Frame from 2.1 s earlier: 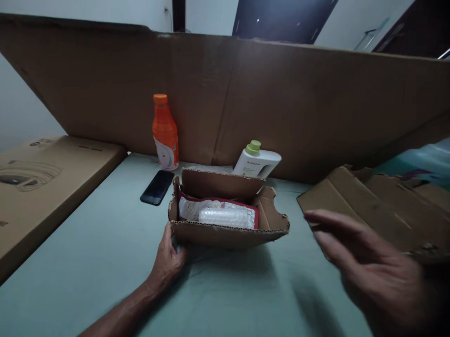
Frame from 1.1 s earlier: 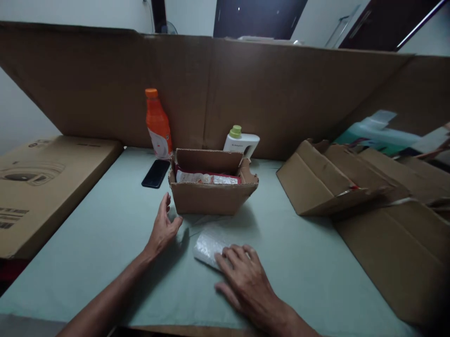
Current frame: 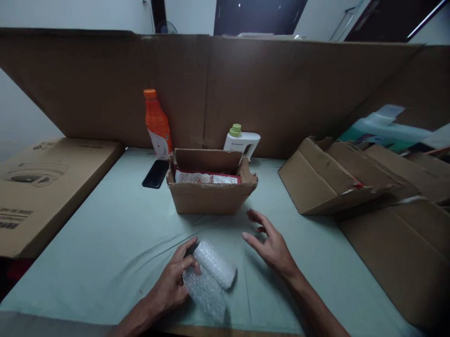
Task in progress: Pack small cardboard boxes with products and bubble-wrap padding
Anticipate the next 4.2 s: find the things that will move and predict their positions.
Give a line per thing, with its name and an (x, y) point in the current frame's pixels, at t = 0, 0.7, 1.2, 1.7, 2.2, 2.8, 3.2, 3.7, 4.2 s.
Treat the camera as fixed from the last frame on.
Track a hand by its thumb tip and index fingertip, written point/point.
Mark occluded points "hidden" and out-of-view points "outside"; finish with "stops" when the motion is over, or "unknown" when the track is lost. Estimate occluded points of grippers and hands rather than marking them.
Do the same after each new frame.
small cardboard box with red-and-white pouch: (210, 187) (213, 186) (214, 169) (214, 169) (214, 169) (214, 169) (214, 169) (214, 169) (214, 161)
long bubble wrap strip: (212, 273) (208, 251) (208, 251) (209, 267) (215, 269) (222, 270) (209, 268) (209, 260) (209, 260)
left hand: (194, 278)/(199, 277) (189, 206)/(185, 187) (183, 206)/(178, 185) (190, 262)/(195, 236) (196, 263)/(198, 244) (211, 275)/(216, 247) (190, 278)/(195, 260) (182, 237)/(182, 217) (194, 181)/(182, 162)
right hand: (242, 229)/(246, 210) (230, 205)/(234, 197) (240, 214)/(237, 206) (261, 247)/(260, 231) (241, 228)/(243, 210) (251, 300)/(250, 290) (247, 216)/(250, 210) (246, 197)/(250, 186) (237, 177)/(238, 171)

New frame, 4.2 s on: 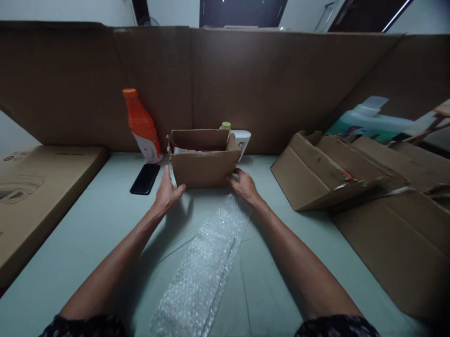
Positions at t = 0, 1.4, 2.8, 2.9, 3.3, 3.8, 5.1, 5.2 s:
long bubble wrap strip: (204, 267) (202, 273) (206, 276) (206, 279) (206, 261) (207, 263) (197, 246) (203, 242)
left hand: (184, 186)/(171, 166) (183, 240)/(167, 209) (192, 245)/(188, 216) (191, 256)/(193, 232) (182, 306)/(191, 263) (191, 301)/(188, 259) (191, 284)/(189, 252) (190, 302)/(197, 271)
right hand: (230, 178)/(230, 172) (202, 224)/(198, 216) outside/(245, 316) outside/(234, 320) (225, 293)/(217, 296) (240, 330)/(220, 309) (216, 286)/(204, 279) (216, 287)/(205, 282)

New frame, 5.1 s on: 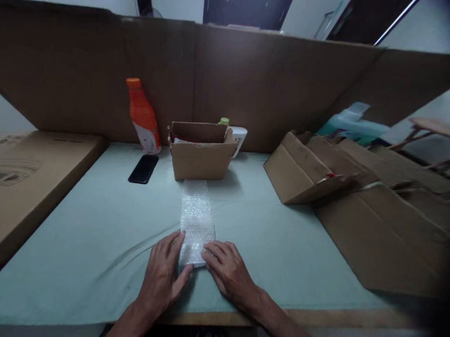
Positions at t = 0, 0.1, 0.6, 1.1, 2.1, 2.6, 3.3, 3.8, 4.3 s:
small cardboard box with red-and-white pouch: (202, 154) (202, 154) (202, 154) (202, 154) (202, 154) (209, 151) (192, 213) (189, 205) (193, 205)
long bubble wrap strip: (197, 227) (202, 224) (198, 232) (198, 227) (214, 239) (230, 240) (192, 212) (193, 221) (193, 217)
left hand: (191, 257)/(190, 229) (189, 270)/(197, 244) (187, 257)/(191, 236) (189, 229)/(190, 214) (191, 219)/(177, 194) (191, 152)/(199, 153) (161, 237)/(181, 233) (165, 232)/(181, 226) (156, 229)/(123, 204)
right hand: (213, 260)/(203, 253) (213, 259)/(204, 255) (211, 273)/(202, 262) (205, 251)/(201, 237) (215, 238)/(213, 232) (239, 240)/(232, 235) (200, 204)/(195, 197) (201, 218)/(206, 214) (215, 213)/(217, 217)

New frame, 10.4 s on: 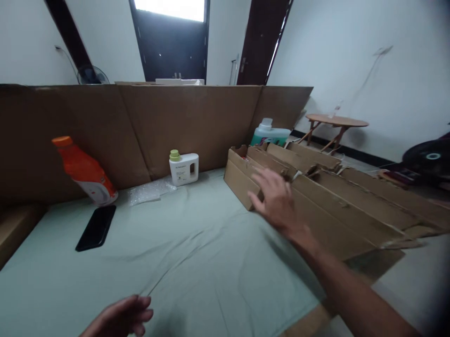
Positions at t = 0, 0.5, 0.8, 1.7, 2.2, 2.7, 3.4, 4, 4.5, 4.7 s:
small cardboard box with snack bag: (250, 178) (214, 209) (184, 252) (190, 240) (190, 235) (173, 243) (189, 222) (232, 206) (224, 197) (250, 185)
small bubble wrap roll: hidden hidden (214, 239) (214, 239) (214, 239) (209, 239) (244, 223) (276, 226) (271, 211) (288, 203)
right hand: (247, 193)/(247, 181) (243, 210)/(236, 212) (241, 258)/(233, 231) (209, 257)/(210, 249) (240, 205)/(235, 203) (212, 226)/(211, 230) (243, 232)/(239, 228) (276, 240)/(274, 237) (269, 224)/(270, 221) (282, 215)/(284, 211)

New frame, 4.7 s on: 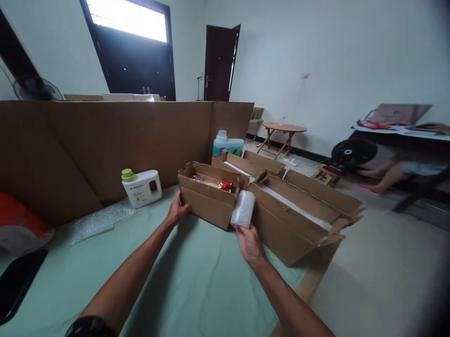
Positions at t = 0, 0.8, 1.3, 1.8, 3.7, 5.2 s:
small bubble wrap roll: (243, 210) (192, 261) (175, 266) (176, 268) (72, 223) (85, 228)
flat bubble wrap sheet: (295, 208) (295, 208) (295, 208) (269, 192) (86, 202) (104, 200)
left hand: (189, 205)/(185, 190) (196, 257)/(193, 246) (174, 259)/(163, 245) (179, 267)/(176, 260) (81, 220)/(51, 217) unknown
right hand: (236, 224)/(238, 220) (245, 254)/(238, 249) (247, 151)/(244, 154) (241, 176)/(243, 171) (121, 204)/(119, 197) unknown

